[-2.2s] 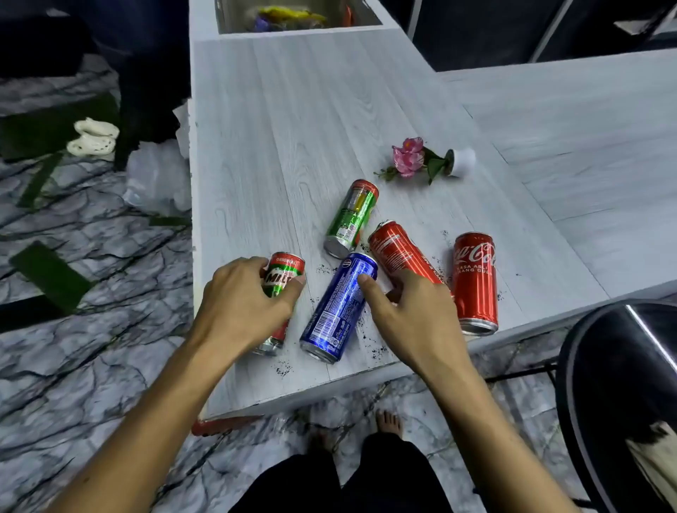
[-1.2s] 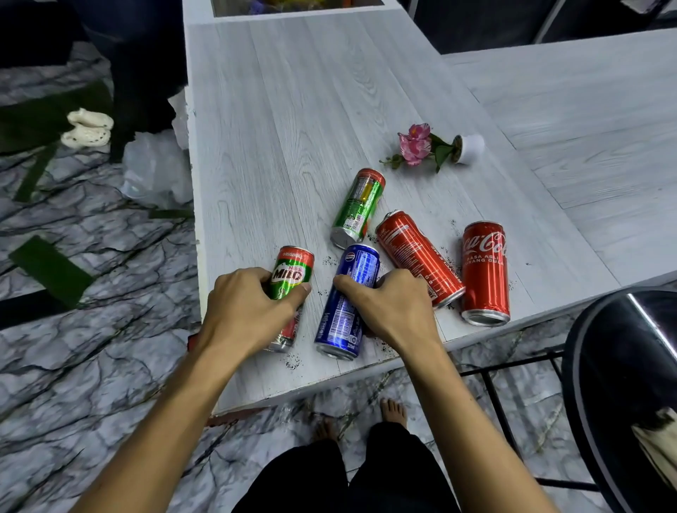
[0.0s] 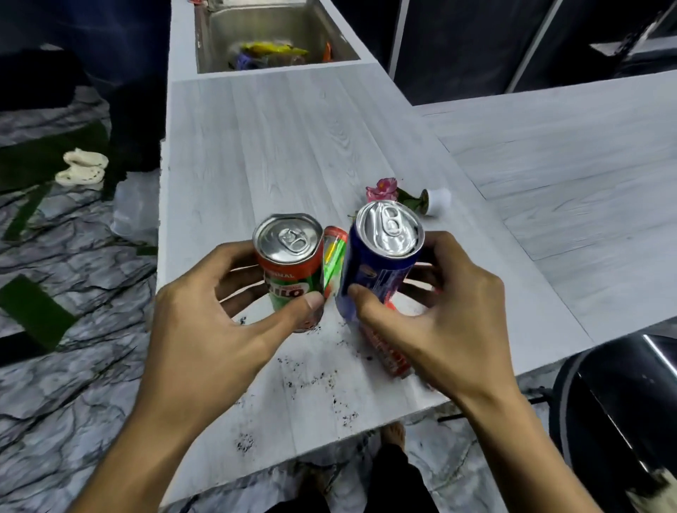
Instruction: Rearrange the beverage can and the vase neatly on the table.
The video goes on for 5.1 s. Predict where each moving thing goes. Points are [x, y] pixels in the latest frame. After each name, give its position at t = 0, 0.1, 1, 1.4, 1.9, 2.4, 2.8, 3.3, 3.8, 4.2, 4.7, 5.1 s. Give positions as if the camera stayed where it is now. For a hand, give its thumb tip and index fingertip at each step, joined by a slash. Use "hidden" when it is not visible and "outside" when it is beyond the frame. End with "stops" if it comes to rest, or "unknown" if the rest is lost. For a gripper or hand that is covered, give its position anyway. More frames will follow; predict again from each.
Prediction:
green Milo can: [293, 277] [328, 260] [484, 166] [500, 133] stops
blue Pepsi can: [378, 261] [410, 242] [551, 154] [557, 127] [546, 120] [543, 123] stops
left hand: [317, 306]/[280, 251] [356, 281]/[318, 230] [512, 168]/[480, 144] [528, 131]/[495, 113] [528, 126]/[495, 111] [527, 131]/[499, 114] [530, 132]/[499, 113] [527, 166]/[495, 149] [527, 203]/[511, 174] [512, 225]/[496, 195] [473, 269]/[456, 230] [438, 289]/[403, 252]
right hand: [355, 289]/[392, 242] [389, 267]/[421, 224] [543, 162]/[563, 141] [549, 131]/[568, 118] [542, 119]/[557, 109] [539, 125]/[554, 113] [539, 127]/[556, 110] [550, 162]/[560, 149] [550, 192]/[553, 173] [539, 227]/[539, 203] [502, 279]/[512, 246] [476, 303]/[498, 272]

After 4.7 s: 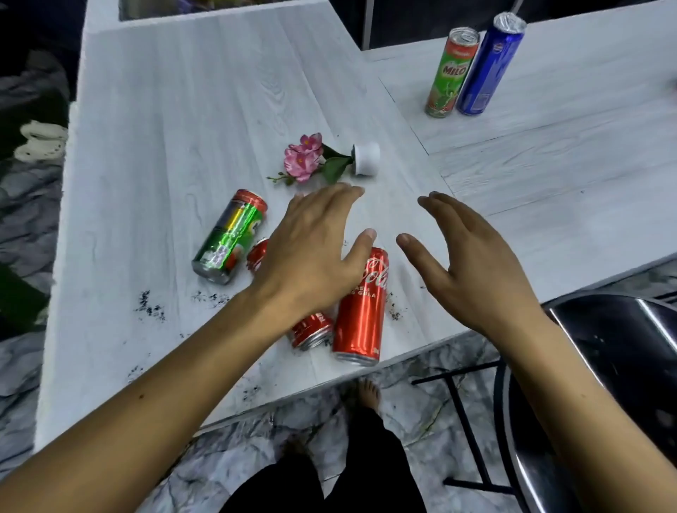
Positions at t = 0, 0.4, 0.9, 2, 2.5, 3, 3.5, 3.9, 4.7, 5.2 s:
red Coca-Cola can: [299, 315] [299, 315] [291, 293] [304, 288] [325, 248] [407, 177] [452, 144] [469, 106] [474, 90] [472, 91]
red Coca-Cola can: [362, 306] [362, 306] [364, 299] [362, 284] [398, 248] [473, 181] [509, 149] [523, 108] [520, 89] [516, 88]
left hand: [371, 227]/[358, 184] [322, 251]/[291, 211] [292, 280]/[245, 315] [324, 295]/[295, 294] [350, 276]/[307, 232] [434, 204]/[397, 155] [479, 162]/[446, 125] [492, 125]/[461, 91] [494, 110]/[467, 80] [491, 111]/[461, 82]
right hand: [404, 237]/[425, 200] [369, 265]/[403, 230] [355, 279]/[402, 305] [338, 287]/[377, 272] [374, 266]/[422, 225] [456, 195]/[502, 156] [496, 157]/[536, 128] [511, 114]/[550, 88] [507, 96]/[539, 71] [502, 99]/[535, 73]

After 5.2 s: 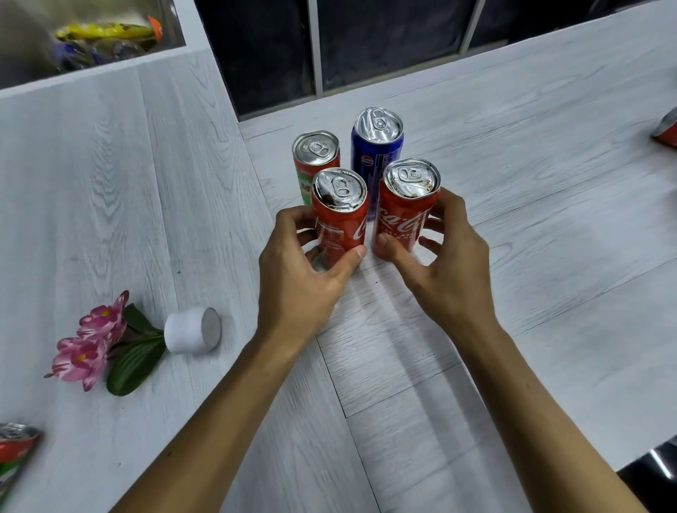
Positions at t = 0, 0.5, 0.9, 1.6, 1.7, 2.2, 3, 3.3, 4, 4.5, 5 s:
green Milo can: [11, 453] [11, 453] [11, 453] [11, 453] [11, 453] [11, 453] [11, 453] [8, 475] [23, 465] outside outside
left hand: [365, 252]/[318, 212] [347, 290]/[309, 249] [356, 339]/[337, 285] [179, 500]/[181, 417] outside/[123, 452] outside outside outside outside outside outside
right hand: [380, 235]/[428, 188] [402, 272]/[431, 237] [377, 334]/[399, 285] [242, 493]/[287, 405] outside/[245, 430] outside outside outside outside outside outside

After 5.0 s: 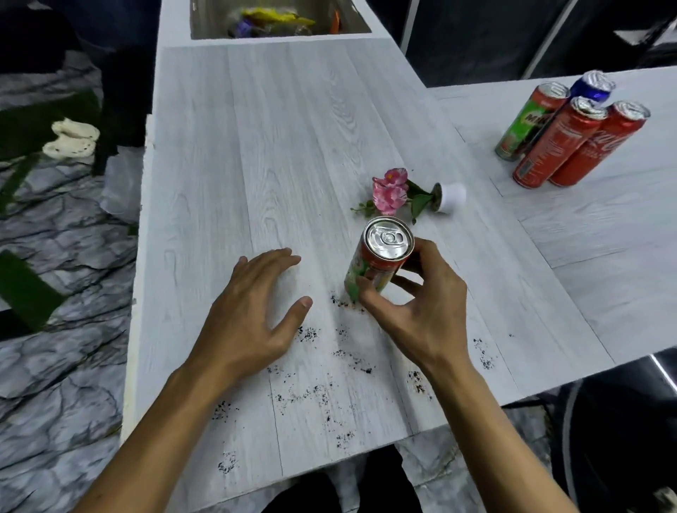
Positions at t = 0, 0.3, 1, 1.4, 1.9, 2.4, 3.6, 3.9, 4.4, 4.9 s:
green Milo can: [377, 261] [451, 264] [604, 233] [646, 191] [638, 167] [621, 174] stops
left hand: [307, 298]/[299, 258] [362, 292]/[352, 252] [526, 253]/[519, 215] [576, 227]/[565, 191] [578, 217]/[568, 183] [575, 215]/[562, 185] [574, 235]/[560, 199] [552, 249]/[541, 208] [476, 264]/[461, 220] [438, 253]/[424, 212]
right hand: [358, 283]/[390, 244] [433, 285]/[467, 244] [587, 247]/[630, 214] [631, 204]/[669, 175] [629, 175]/[655, 154] [611, 183]/[635, 161] [592, 245]/[599, 226] [560, 256]/[568, 224] [492, 257]/[500, 219] [460, 243]/[469, 205]

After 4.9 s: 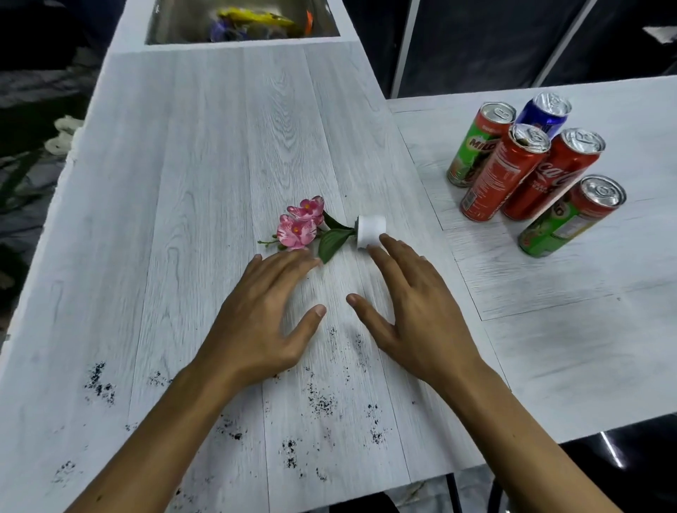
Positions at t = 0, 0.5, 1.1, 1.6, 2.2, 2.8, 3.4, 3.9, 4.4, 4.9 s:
small white vase with pink flowers: [330, 231] [330, 231] [333, 227] [383, 190] [421, 167] [427, 170] [421, 169] stops
left hand: [323, 307]/[318, 256] [311, 287]/[304, 242] [307, 293]/[302, 251] [315, 289]/[311, 251] [361, 250]/[359, 215] [369, 245]/[368, 211] [382, 252]/[379, 213] [394, 265]/[393, 222] [426, 293]/[425, 243] [484, 361]/[494, 311]
right hand: [354, 295]/[376, 248] [358, 258]/[369, 205] [383, 249]/[375, 235] [384, 227]/[395, 207] [401, 182]/[425, 170] [406, 187]/[422, 185] [413, 240]/[427, 211] [413, 259]/[419, 221] [449, 291]/[457, 249] [509, 365]/[530, 323]

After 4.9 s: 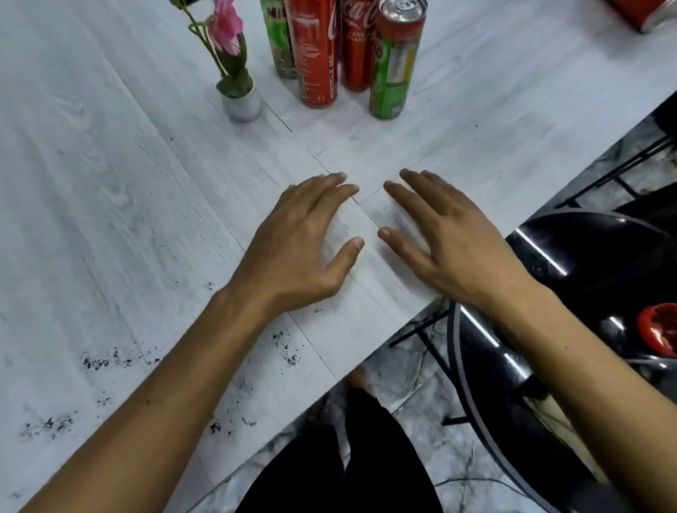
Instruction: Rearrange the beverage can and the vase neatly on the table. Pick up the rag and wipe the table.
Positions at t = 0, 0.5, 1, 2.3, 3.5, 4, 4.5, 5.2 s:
folded olive-brown rag: [566, 434] [566, 434] [566, 434] [588, 421] [567, 406] [440, 333] [359, 274] [354, 269]
left hand: [358, 238]/[352, 185] [471, 334]/[481, 275] [594, 404]/[614, 362] [567, 406]/[578, 394] [528, 408]/[538, 380] [397, 356]/[392, 311] [321, 284]/[313, 243] [292, 283]/[278, 248]
right hand: [385, 231]/[394, 183] [501, 332]/[527, 282] [668, 427]/outside [605, 442]/[614, 425] [606, 439]/[618, 402] [484, 343]/[486, 302] [399, 268]/[389, 225] [407, 283]/[414, 241]

